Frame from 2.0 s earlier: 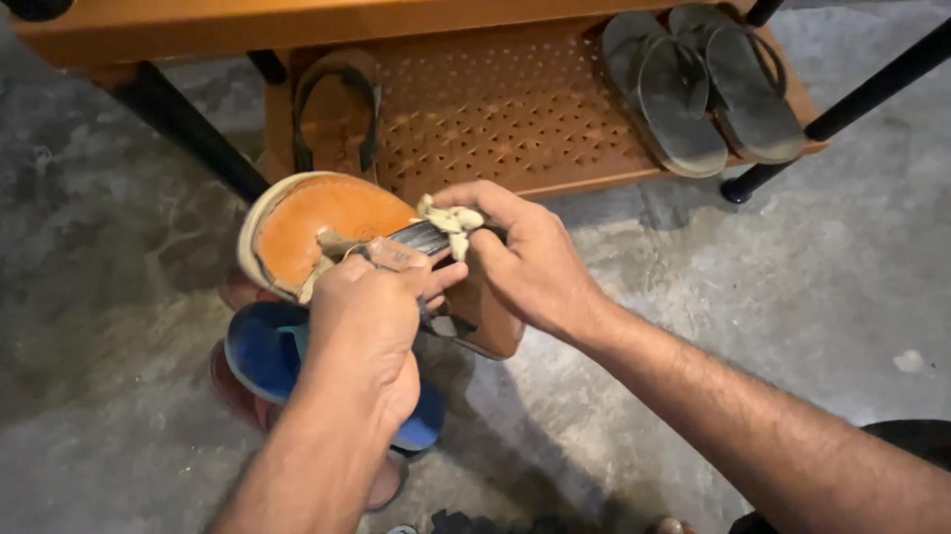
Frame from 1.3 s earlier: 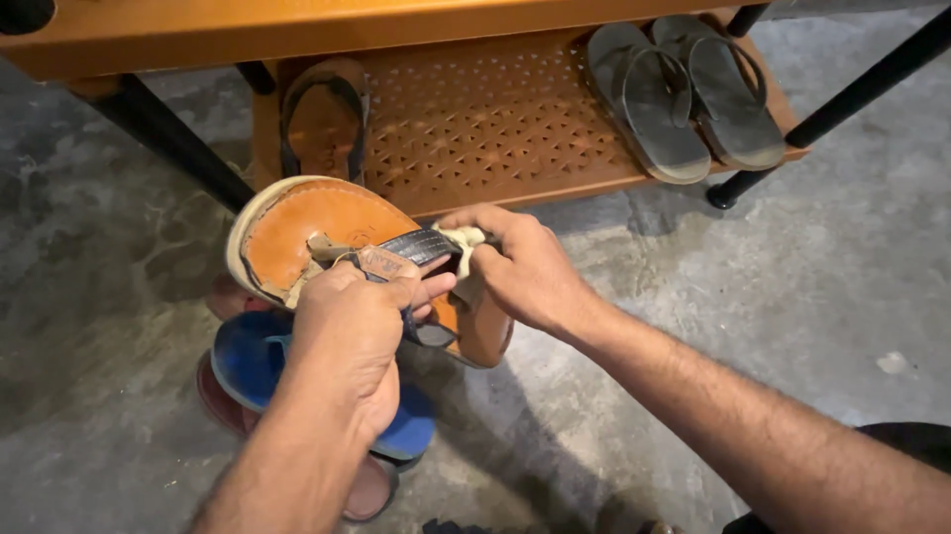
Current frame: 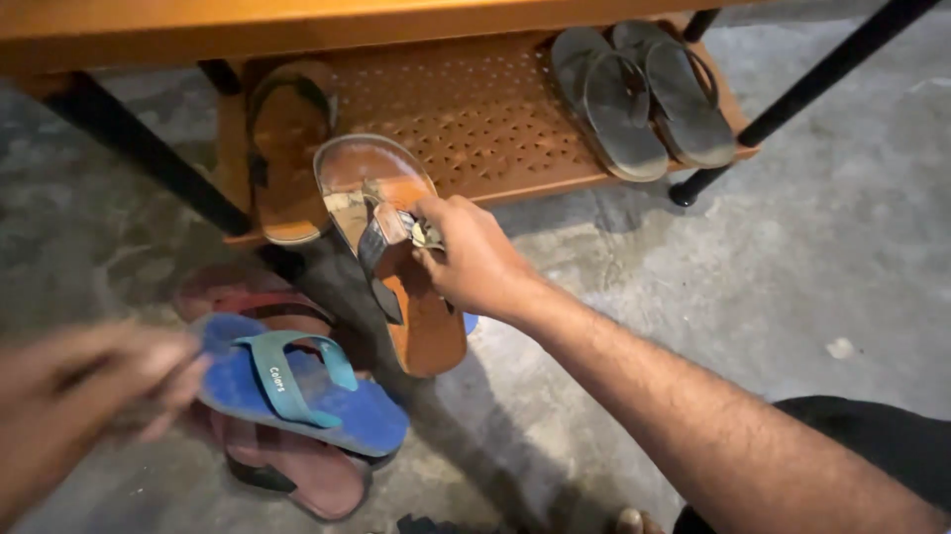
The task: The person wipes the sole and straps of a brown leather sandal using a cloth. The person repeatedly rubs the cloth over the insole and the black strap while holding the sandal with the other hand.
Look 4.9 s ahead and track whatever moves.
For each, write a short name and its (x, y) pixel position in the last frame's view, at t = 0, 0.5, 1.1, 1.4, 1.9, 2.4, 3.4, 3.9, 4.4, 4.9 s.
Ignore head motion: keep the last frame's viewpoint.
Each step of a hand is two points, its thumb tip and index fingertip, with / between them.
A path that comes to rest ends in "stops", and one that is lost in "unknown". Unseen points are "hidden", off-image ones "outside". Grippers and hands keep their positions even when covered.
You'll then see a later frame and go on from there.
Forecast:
brown leather sandal with black straps: (397, 255) (379, 247) (384, 252) (372, 235) (349, 243) (298, 218) (328, 234) (318, 240) (325, 244) (320, 252)
small cream cloth: (425, 234) (407, 220) (399, 214) (393, 204) (370, 214) (358, 197) (404, 213) (399, 227) (412, 232) (394, 236)
right hand: (423, 256)/(419, 226) (397, 254)/(383, 197) (388, 273)/(376, 197) (370, 255)/(369, 186) (360, 237)/(354, 188) (375, 212)/(327, 173) (407, 225)/(392, 200) (403, 239)/(394, 210) (413, 244)/(397, 223) (402, 250)/(385, 220)

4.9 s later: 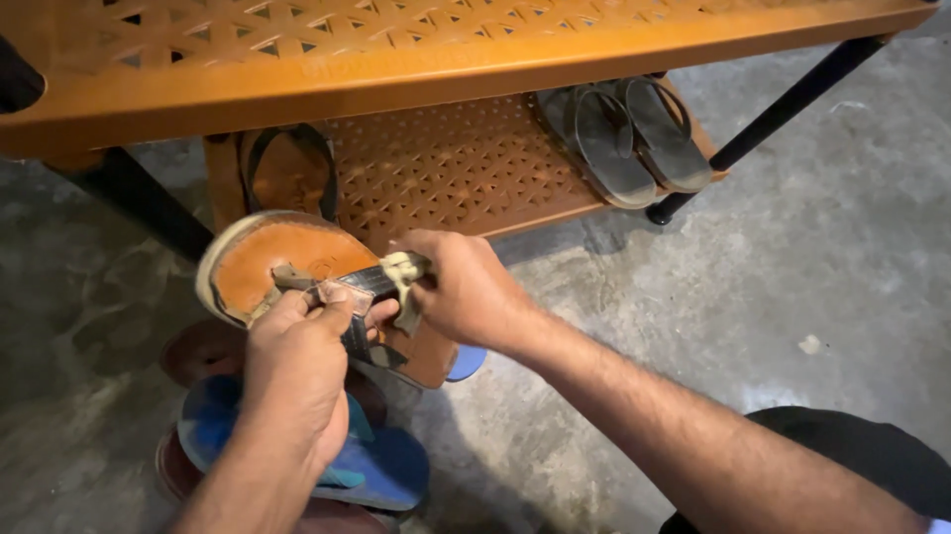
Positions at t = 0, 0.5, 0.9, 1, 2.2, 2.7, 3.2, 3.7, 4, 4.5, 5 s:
brown leather sandal with black straps: (327, 297) (334, 307) (318, 297) (316, 295) (322, 297) (329, 299) (327, 295) (331, 301) (354, 314) (355, 283) (376, 300)
small cream cloth: (401, 276) (385, 279) (410, 288) (402, 282) (367, 270) (378, 272) (357, 262) (386, 272) (420, 228) (423, 277) (413, 276)
left hand: (347, 291)/(361, 282) (352, 296)/(365, 293) (337, 283)/(352, 286) (335, 283)/(350, 283) (347, 286)/(357, 284) (353, 286)/(362, 287) (356, 282)/(368, 275) (358, 276)/(371, 284) (380, 291)/(385, 302) (380, 275)/(384, 285) (395, 290)/(396, 294)
right hand: (411, 289)/(390, 261) (393, 292)/(372, 261) (407, 292)/(391, 267) (402, 293)/(384, 262) (396, 287)/(367, 259) (395, 298)/(365, 264) (386, 287)/(354, 258) (404, 290)/(378, 257) (420, 234)/(401, 210) (421, 283)/(402, 260) (415, 279)/(399, 260)

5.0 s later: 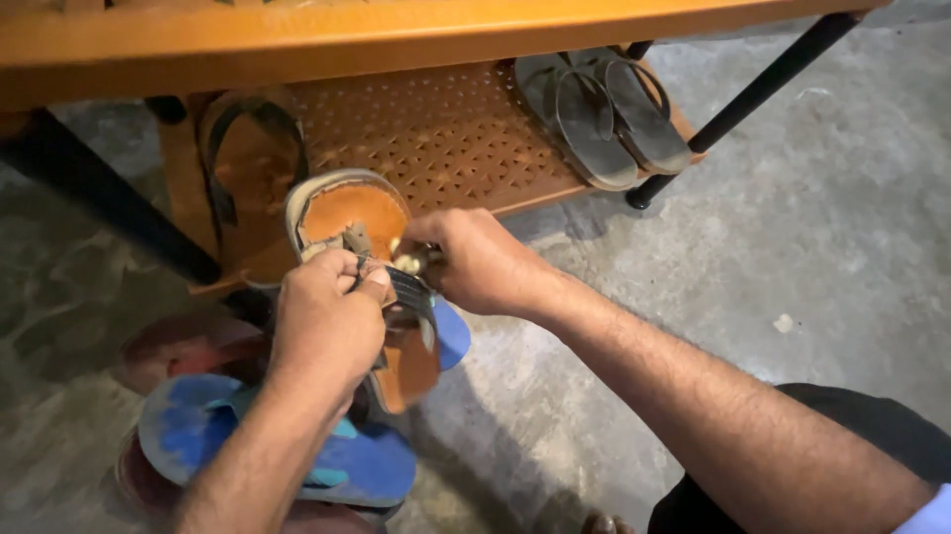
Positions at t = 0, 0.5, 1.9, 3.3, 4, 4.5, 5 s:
brown leather sandal with black straps: (369, 286) (367, 283) (378, 284) (406, 264) (411, 262) (403, 242) (407, 274)
small cream cloth: (409, 260) (413, 269) (384, 228) (427, 223) (427, 208) (431, 188) (438, 233)
left hand: (388, 275)/(389, 279) (387, 271)/(390, 279) (392, 272)/(398, 280) (388, 218)/(393, 215) (404, 220)/(405, 232) (402, 213)/(417, 233) (385, 241)/(388, 231)
right hand: (410, 263)/(393, 243) (417, 268)/(392, 252) (396, 235)/(385, 209) (431, 256)/(443, 227) (443, 212)/(426, 198) (433, 189)/(434, 171) (474, 247)/(413, 227)

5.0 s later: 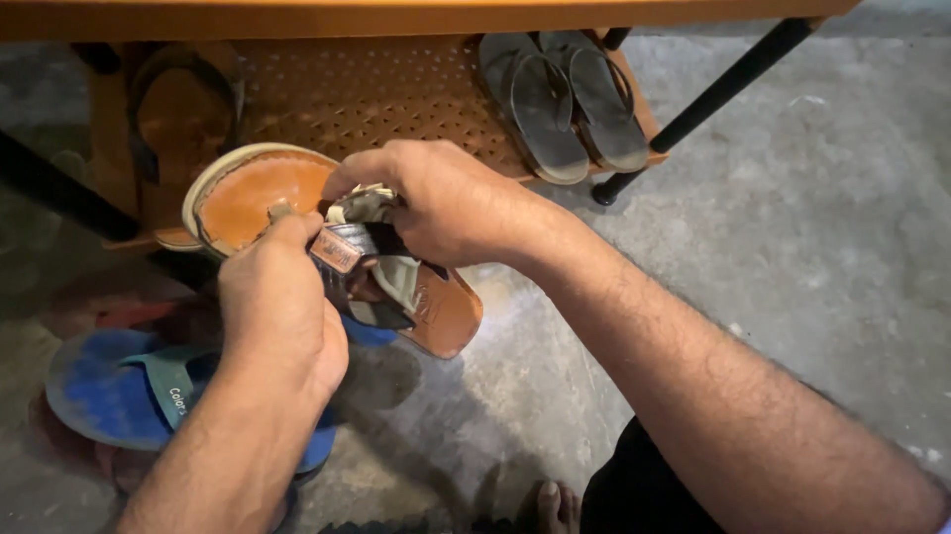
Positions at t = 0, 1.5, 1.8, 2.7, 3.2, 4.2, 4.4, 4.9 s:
brown leather sandal with black straps: (334, 248) (315, 220) (327, 219) (354, 233) (377, 230) (282, 208) (279, 214) (276, 224)
small cream cloth: (366, 206) (374, 188) (398, 198) (340, 185) (368, 186) (397, 240) (414, 237) (438, 218)
left hand: (309, 210)/(316, 200) (318, 210)/(341, 216) (328, 210)/(349, 217) (349, 224)/(373, 232) (365, 228)/(387, 235) (269, 188)/(264, 173) (275, 191)/(279, 171) (267, 198)/(272, 188)
right hand: (404, 224)/(339, 198) (410, 208)/(365, 168) (416, 210)/(363, 199) (354, 202)/(360, 172) (387, 195)/(400, 174) (408, 244)/(375, 147) (413, 237)/(403, 212) (489, 231)/(476, 210)

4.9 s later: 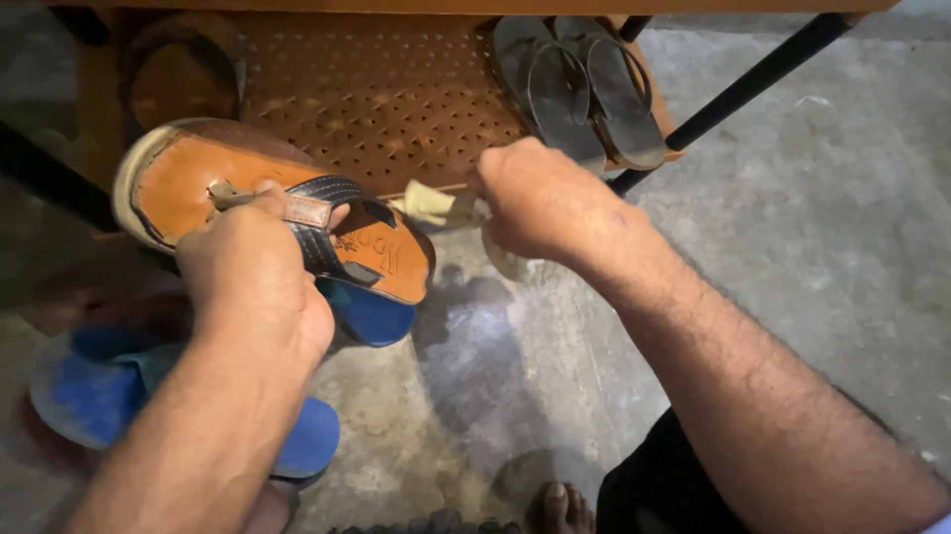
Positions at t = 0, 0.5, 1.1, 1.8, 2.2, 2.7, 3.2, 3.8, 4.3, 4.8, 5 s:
brown leather sandal with black straps: (276, 212) (285, 200) (301, 186) (295, 191) (316, 197) (298, 185) (287, 182) (373, 194) (374, 194) (331, 226) (309, 213)
small cream cloth: (446, 209) (406, 234) (389, 244) (396, 216) (344, 176) (401, 209) (436, 218) (420, 238) (459, 206) (443, 231) (436, 239)
left hand: (268, 185)/(273, 174) (291, 189)/(293, 175) (330, 188)/(343, 203) (313, 184)/(327, 183) (332, 191)/(347, 204) (314, 180)/(330, 184) (299, 177)/(309, 182) (389, 223)/(394, 222) (372, 212)/(354, 242) (310, 190)/(305, 233) (323, 206)/(301, 210)
right hand: (498, 224)/(485, 202) (419, 234)/(409, 204) (388, 231)/(387, 217) (415, 233)/(402, 190) (403, 242)/(361, 219) (417, 229)/(415, 216) (440, 213)/(450, 203) (388, 180)/(394, 219) (465, 152)/(445, 168) (433, 189)/(413, 203) (428, 189)/(411, 201)

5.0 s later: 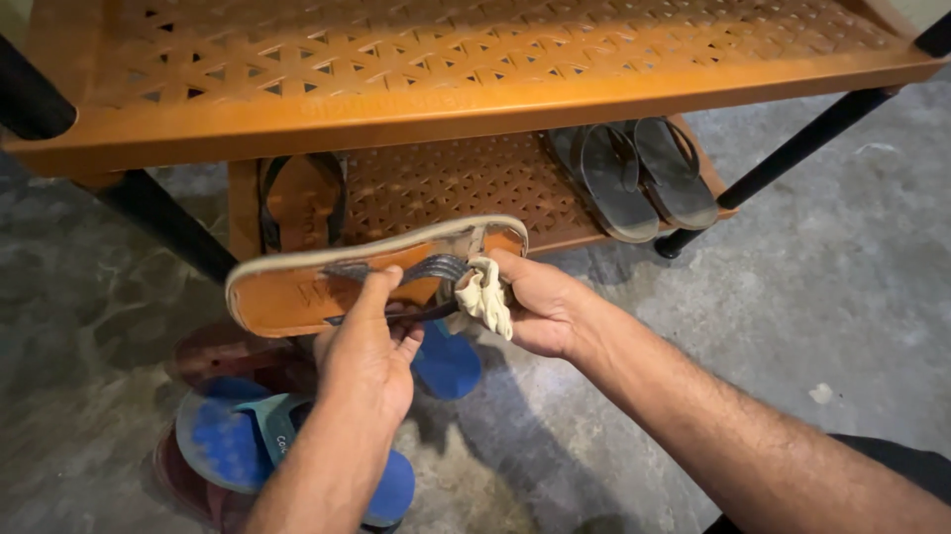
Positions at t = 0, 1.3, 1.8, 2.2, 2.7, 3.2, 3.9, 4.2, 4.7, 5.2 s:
brown leather sandal with black straps: (377, 279) (391, 269) (377, 260) (389, 263) (372, 266) (358, 273) (379, 260) (385, 264) (377, 260) (369, 264)
small cream cloth: (484, 297) (446, 250) (445, 267) (451, 271) (443, 266) (430, 272) (461, 254) (425, 241) (437, 249) (437, 254)
left hand: (390, 274)/(371, 276) (422, 279)/(411, 288) (403, 274)/(394, 288) (412, 280)/(403, 291) (411, 256)/(392, 265) (386, 278)/(377, 278) (415, 278)/(396, 273) (426, 280)/(396, 273) (423, 281)/(393, 284) (410, 281)/(390, 279)
right hand: (477, 253)/(462, 264) (435, 271)/(436, 247) (448, 294)/(447, 251) (460, 294)/(450, 259) (455, 288)/(442, 256) (445, 284)/(447, 266) (474, 266)/(467, 246) (448, 268)/(443, 243) (463, 266)/(451, 239) (461, 263)/(446, 245)

